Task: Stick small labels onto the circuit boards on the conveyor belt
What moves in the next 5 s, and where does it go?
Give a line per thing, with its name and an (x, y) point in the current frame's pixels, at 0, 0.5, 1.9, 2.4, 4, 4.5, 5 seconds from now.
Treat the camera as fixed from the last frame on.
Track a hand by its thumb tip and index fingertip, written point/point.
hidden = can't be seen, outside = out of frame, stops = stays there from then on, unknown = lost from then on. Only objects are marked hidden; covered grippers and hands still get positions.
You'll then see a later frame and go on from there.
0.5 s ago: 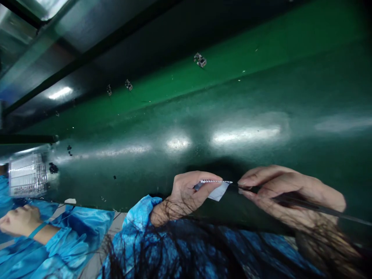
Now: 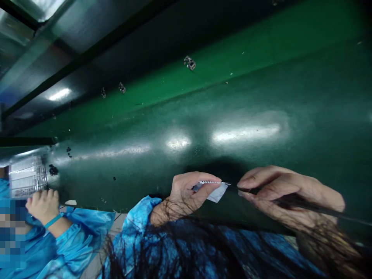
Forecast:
white label sheet: (217, 191) (216, 190) (214, 185) (212, 182) (278, 61) (208, 125) (165, 172)
black tweezers: (294, 201) (289, 190) (286, 182) (273, 177) hidden hidden (262, 169)
small circuit board with wire: hidden hidden hidden hidden outside (348, 91) (214, 164)
left hand: (223, 184)/(223, 185) (221, 184)/(221, 183) (220, 178)/(223, 177) (214, 176)/(215, 176) (328, 10)/(300, 13) (251, 104)/(245, 99) (199, 170)/(205, 168)
right hand: (248, 193)/(259, 204) (243, 188)/(262, 195) (250, 189)/(259, 184) (243, 185)/(248, 177) unknown

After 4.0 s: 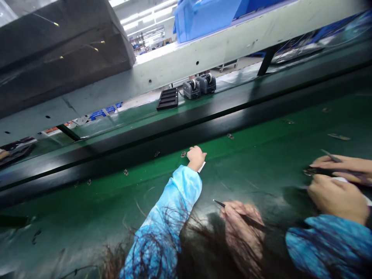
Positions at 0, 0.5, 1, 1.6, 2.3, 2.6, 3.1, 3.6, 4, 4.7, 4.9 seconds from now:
white label sheet: (201, 167) (173, 201) (140, 255) stops
black tweezers: hidden hidden (204, 236) (201, 240) (201, 241) (202, 242) (201, 242) (200, 242) (200, 243) (196, 239) (197, 240)
small circuit board with wire: (194, 147) (194, 184) (166, 224) (167, 219) (169, 220) (171, 221) (172, 221) (173, 223) (174, 224) (173, 225) (175, 228)
left hand: (206, 153)/(199, 152) (191, 188)/(190, 184) (170, 248)/(177, 248) (173, 246)/(181, 243) (170, 247)/(182, 246) (170, 250)/(183, 249) (170, 250)/(183, 247) (171, 252)/(183, 247) (170, 253)/(182, 246) (170, 244)/(180, 241) (172, 246)/(182, 242)

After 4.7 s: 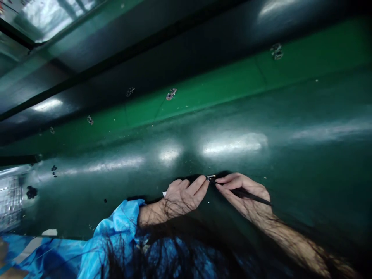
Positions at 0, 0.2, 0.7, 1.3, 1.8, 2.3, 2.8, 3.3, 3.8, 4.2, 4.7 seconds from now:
white label sheet: (164, 194) (164, 193) (180, 199) (168, 93) (214, 170) (215, 183) (224, 197) (227, 200) (228, 200) (221, 200) (197, 185)
black tweezers: (244, 194) (244, 194) (228, 187) (266, 175) (246, 182) (252, 195) (310, 224) (313, 228) (311, 226) (310, 194) (331, 176)
small circuit board with wire: (210, 178) (210, 178) (205, 175) (192, 77) stops
left hand: (196, 187)/(207, 183) (197, 187)/(207, 183) (199, 174)/(202, 167) (178, 58)/(177, 58) (209, 137)/(215, 135) (223, 183)/(218, 174) (230, 191)/(228, 190) (232, 194)/(230, 194) (229, 194)/(231, 194) (233, 195)/(223, 181) (204, 167)/(201, 166)
right hand: (218, 184)/(224, 192) (219, 185)/(224, 190) (211, 176)/(208, 177) (246, 165)/(241, 160) (225, 174)/(222, 179) (228, 182)/(224, 183) (254, 208)/(269, 222) (254, 207)/(267, 221) (253, 207)/(267, 222) (269, 190)/(279, 189) (304, 172)/(295, 171)

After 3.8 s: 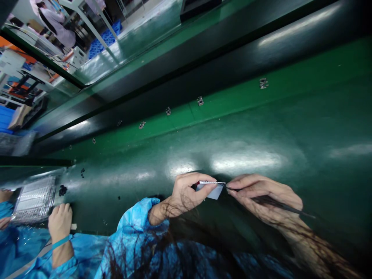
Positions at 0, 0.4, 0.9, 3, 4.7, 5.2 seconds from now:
white label sheet: (214, 189) (211, 191) (194, 182) hidden (209, 109) (232, 88)
black tweezers: (269, 201) (268, 179) (282, 165) (254, 158) hidden hidden
small circuit board with wire: hidden outside outside outside outside (290, 69)
left hand: (215, 184)/(217, 185) (217, 185)/(214, 178) (198, 166)/(198, 167) unknown
right hand: (232, 193)/(238, 200) (239, 177)/(251, 179) (259, 162)/(264, 166) (237, 150)/(233, 159) unknown

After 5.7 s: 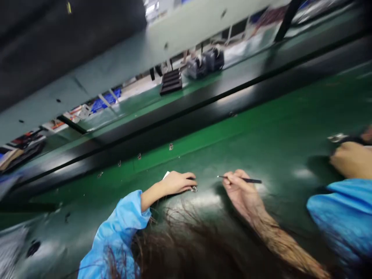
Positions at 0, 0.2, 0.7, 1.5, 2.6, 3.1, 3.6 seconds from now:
white label sheet: (167, 175) (151, 194) (168, 207) (168, 215) (166, 211) stops
black tweezers: hidden (234, 183) (225, 192) (218, 202) hidden hidden (215, 204)
small circuit board with wire: (194, 188) (188, 191) (196, 203) (197, 204) (193, 198) stops
left hand: (191, 187)/(196, 184) (179, 191)/(179, 189) (196, 208)/(197, 200) (192, 215)/(200, 218) (191, 212)/(196, 211) (190, 212)/(196, 212) (187, 214)/(196, 213)

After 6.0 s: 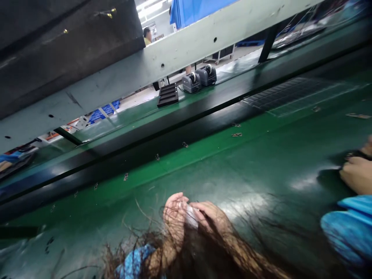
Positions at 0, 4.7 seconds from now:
black tweezers: (208, 219) (241, 203)
right hand: (197, 211)/(188, 208) (224, 201)/(232, 207)

